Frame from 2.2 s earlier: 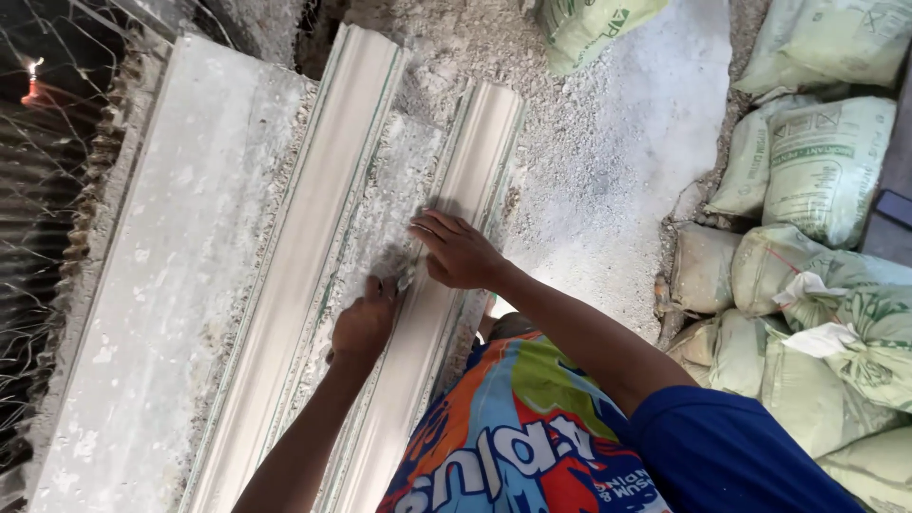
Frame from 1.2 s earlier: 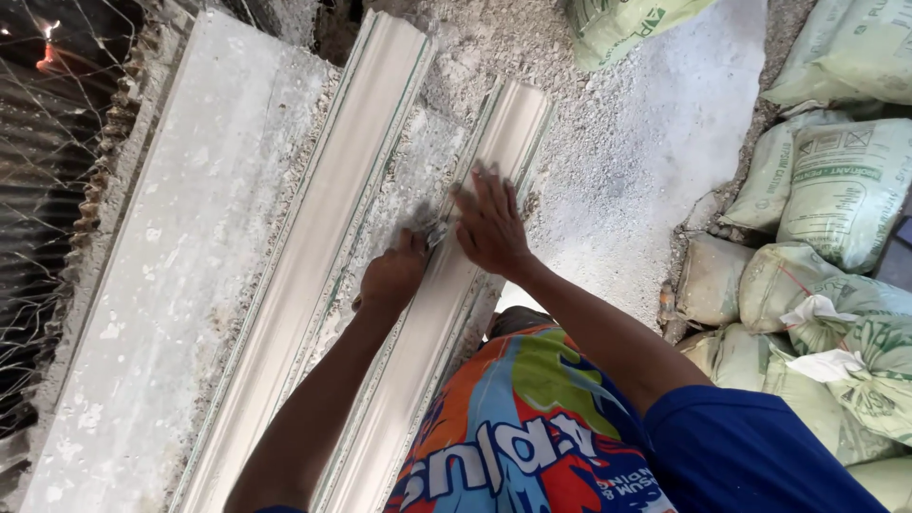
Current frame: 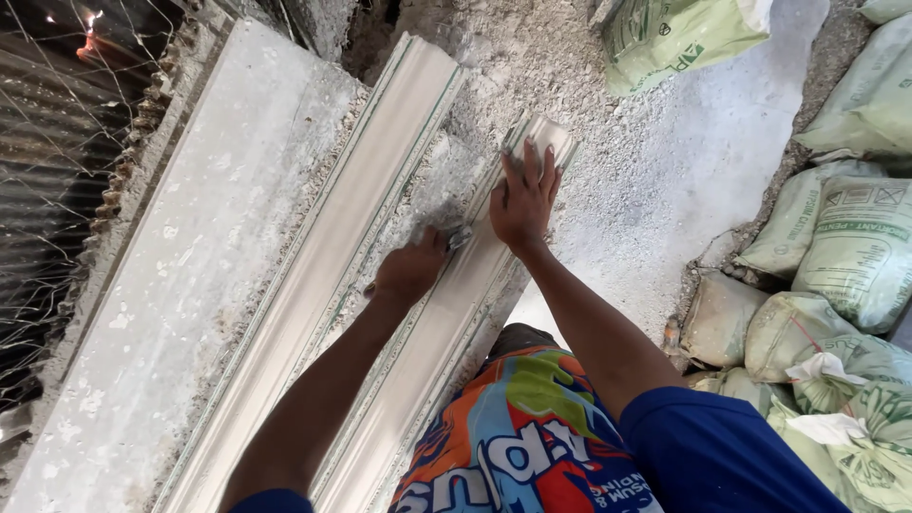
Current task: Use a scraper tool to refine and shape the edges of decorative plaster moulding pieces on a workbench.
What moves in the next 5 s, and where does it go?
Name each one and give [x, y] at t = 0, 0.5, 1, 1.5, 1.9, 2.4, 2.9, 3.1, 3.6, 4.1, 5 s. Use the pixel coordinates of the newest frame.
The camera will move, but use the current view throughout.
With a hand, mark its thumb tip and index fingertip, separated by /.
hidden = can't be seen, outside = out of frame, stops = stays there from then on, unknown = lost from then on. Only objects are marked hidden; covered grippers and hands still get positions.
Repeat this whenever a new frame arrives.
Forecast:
metal scraper with dark handle: [450, 241] [449, 237] [466, 208] [478, 186] [486, 159] [499, 141] [501, 129] [479, 199] [407, 424] outside outside
left hand: [434, 256]/[434, 239] [428, 252]/[431, 235] [444, 225]/[449, 208] [458, 202]/[458, 189] [468, 175]/[468, 173] [476, 157]/[468, 157] [500, 140]/[482, 149] [473, 137]/[467, 145] [418, 437]/[411, 429] outside outside
right hand: [502, 183]/[501, 149] [508, 184]/[501, 151] [508, 183]/[501, 155] [505, 184]/[514, 143] [497, 184]/[504, 161] [501, 181]/[505, 166] [503, 183]/[508, 163] [513, 186]/[514, 173] unknown

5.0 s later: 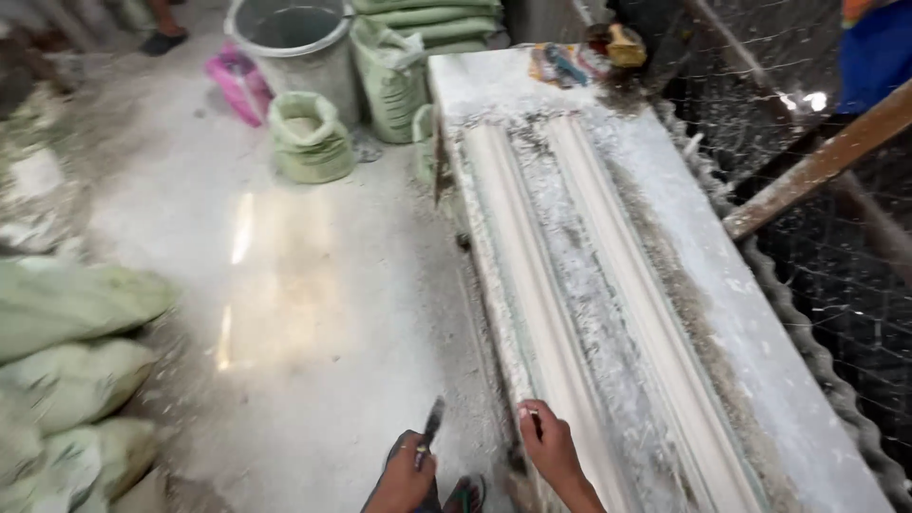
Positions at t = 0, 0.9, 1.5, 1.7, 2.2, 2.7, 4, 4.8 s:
metal scraper with dark handle: [429, 430] [464, 134] [473, 126] [476, 131] [472, 113] [477, 123] [476, 120] [472, 104]
left hand: [432, 458]/[425, 440] [457, 157]/[460, 140] [471, 148]/[470, 131] [475, 155]/[472, 140] [478, 133]/[472, 123] [476, 140]/[472, 129] [476, 135]/[471, 125] [473, 121]/[469, 110]
right hand: [524, 415]/[519, 411] [507, 156]/[514, 151] [487, 140]/[495, 125] [486, 141]/[491, 124] [486, 141]/[492, 124] [489, 140]/[495, 124] stops

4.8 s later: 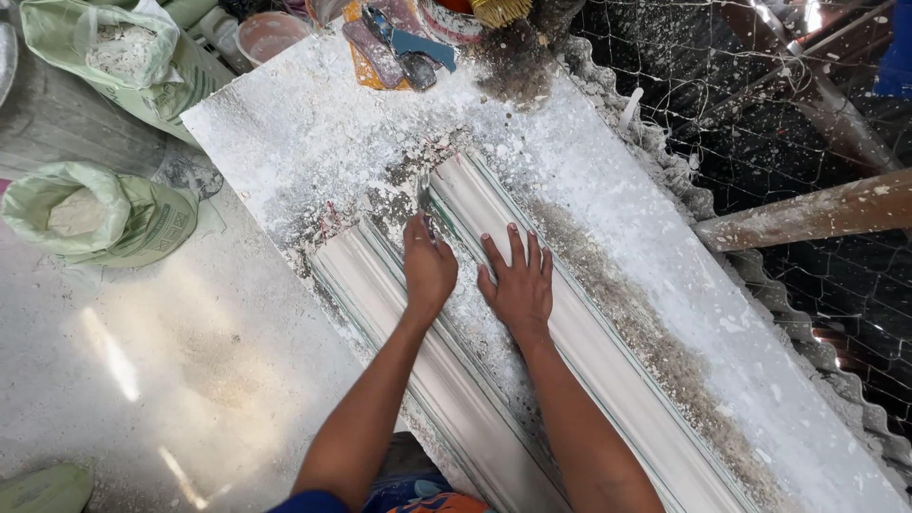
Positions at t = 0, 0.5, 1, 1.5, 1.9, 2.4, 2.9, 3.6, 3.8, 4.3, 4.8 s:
metal scraper with dark handle: [425, 207] [460, 293] [469, 317] [377, 205] [358, 180] [381, 197] [377, 175] [421, 228] [423, 236] [429, 247] [436, 256]
left hand: [441, 246]/[423, 215] [453, 321]/[448, 295] [456, 347]/[450, 310] [345, 227]/[370, 204] [322, 179]/[342, 184] [340, 195]/[363, 201] [342, 174]/[362, 185] [378, 218]/[397, 229] [384, 231]/[402, 240] [384, 239]/[405, 248] [396, 253]/[416, 263]
right hand: [483, 266]/[484, 235] [490, 270]/[492, 240] [520, 308]/[514, 254] [462, 272]/[487, 236] [452, 267]/[483, 232] [451, 265]/[484, 233] [452, 261]/[489, 229] [454, 260]/[492, 234] [452, 263]/[491, 236] [466, 282]/[508, 259] [483, 304]/[522, 279]

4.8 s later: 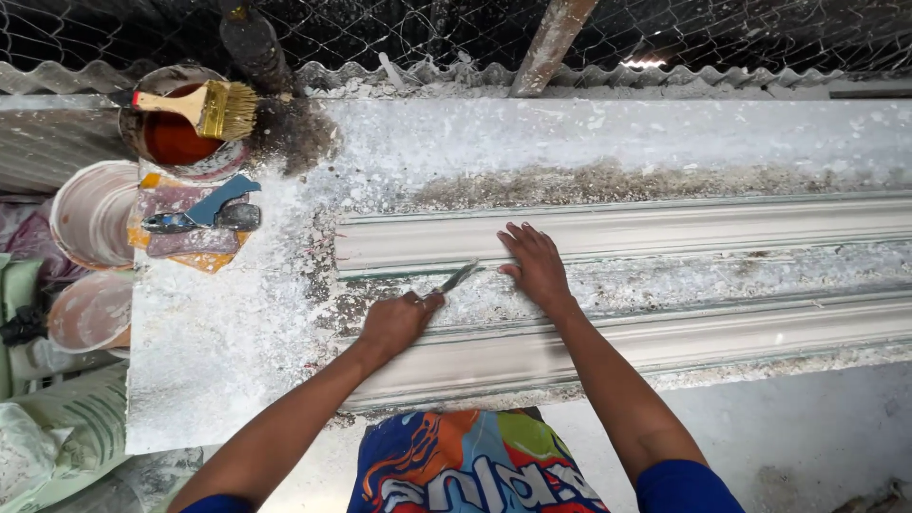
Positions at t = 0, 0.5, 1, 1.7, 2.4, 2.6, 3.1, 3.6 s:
metal scraper with dark handle: [450, 284] [479, 283] [481, 280] [502, 279] [509, 275] [521, 275] [548, 265] [557, 268]
left hand: [434, 312]/[446, 302] [456, 313]/[469, 301] [461, 309]/[472, 301] [481, 309]/[494, 298] [487, 304]/[502, 295] [498, 300]/[514, 291] [530, 292]/[541, 283] [538, 296]/[547, 279]
right hand: [500, 270]/[498, 232] [503, 271]/[503, 232] [522, 268]/[525, 231] [531, 263]/[536, 226] [545, 261]/[543, 224] [557, 259]/[559, 222] [569, 254]/[567, 218] [597, 259]/[601, 225]

